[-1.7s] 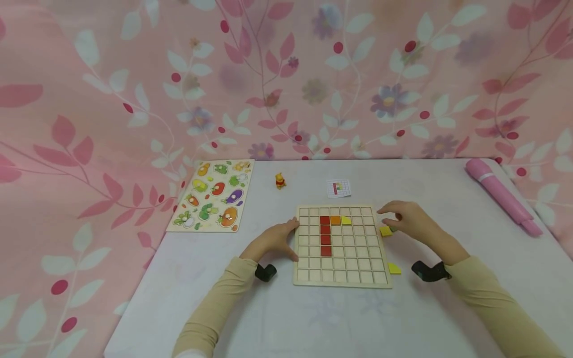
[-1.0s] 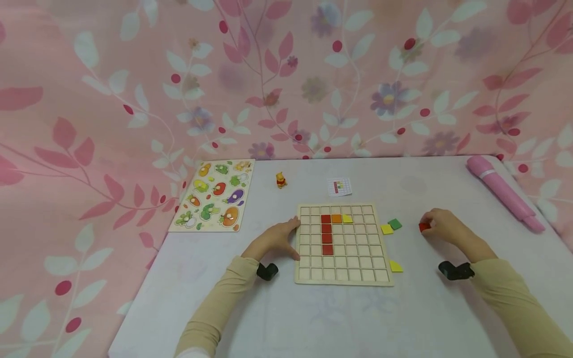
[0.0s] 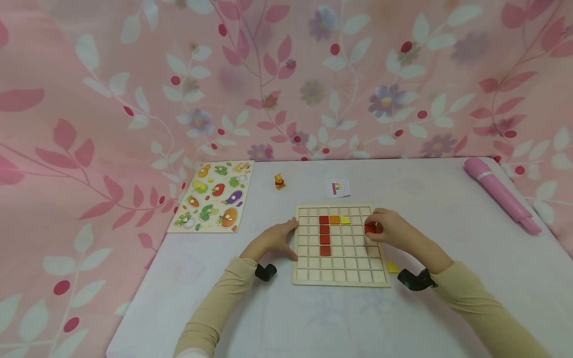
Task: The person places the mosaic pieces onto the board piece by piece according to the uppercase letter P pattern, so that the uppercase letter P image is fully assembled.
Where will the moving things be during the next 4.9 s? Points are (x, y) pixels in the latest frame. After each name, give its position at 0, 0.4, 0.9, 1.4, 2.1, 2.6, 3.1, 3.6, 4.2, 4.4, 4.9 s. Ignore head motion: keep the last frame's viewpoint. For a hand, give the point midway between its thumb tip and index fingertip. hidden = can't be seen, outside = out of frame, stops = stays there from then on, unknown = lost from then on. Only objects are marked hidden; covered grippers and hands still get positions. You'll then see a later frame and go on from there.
red square tile: (371, 229) (339, 253) (330, 261) stops
green square tile: (391, 225) (391, 225) (391, 225) (391, 225) (391, 225) (392, 225) (393, 225) (394, 225) (364, 222) (353, 226) (338, 237)
right hand: (365, 233) (333, 260) (323, 267) (320, 266) (327, 261) (365, 231) (394, 225) (394, 228) (361, 226) (350, 228) (336, 240)

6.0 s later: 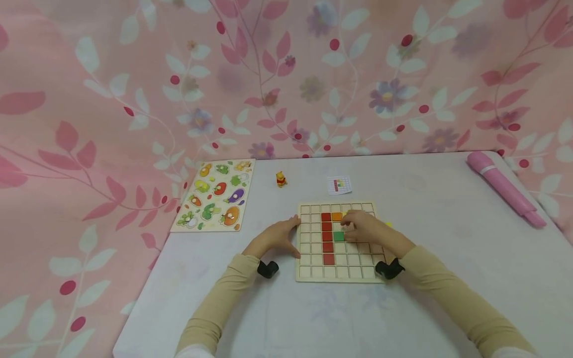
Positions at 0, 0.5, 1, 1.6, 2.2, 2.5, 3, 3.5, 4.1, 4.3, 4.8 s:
yellow quarter-circle tile: (395, 264) (395, 264) (395, 264) (395, 258) (394, 247) (395, 246) (394, 247) (387, 238) (357, 234) (353, 235) (350, 234)
right hand: (342, 232) (374, 215) (388, 245) (390, 260) (389, 250) (390, 250) (392, 251) (384, 242) (353, 238) (349, 238) (346, 239)

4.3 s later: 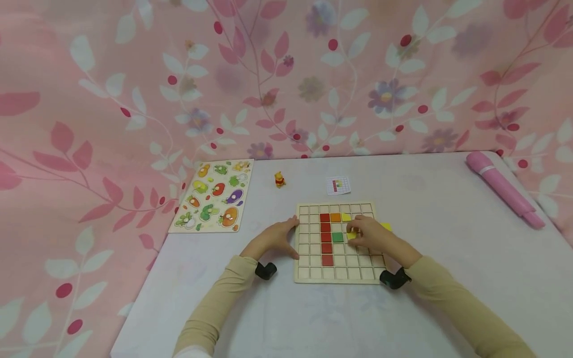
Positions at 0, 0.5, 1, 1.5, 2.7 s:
yellow square tile: (387, 227) (387, 227) (387, 227) (384, 227) (353, 225)
right hand: (347, 239) (344, 240) (347, 236) (382, 225) (349, 226)

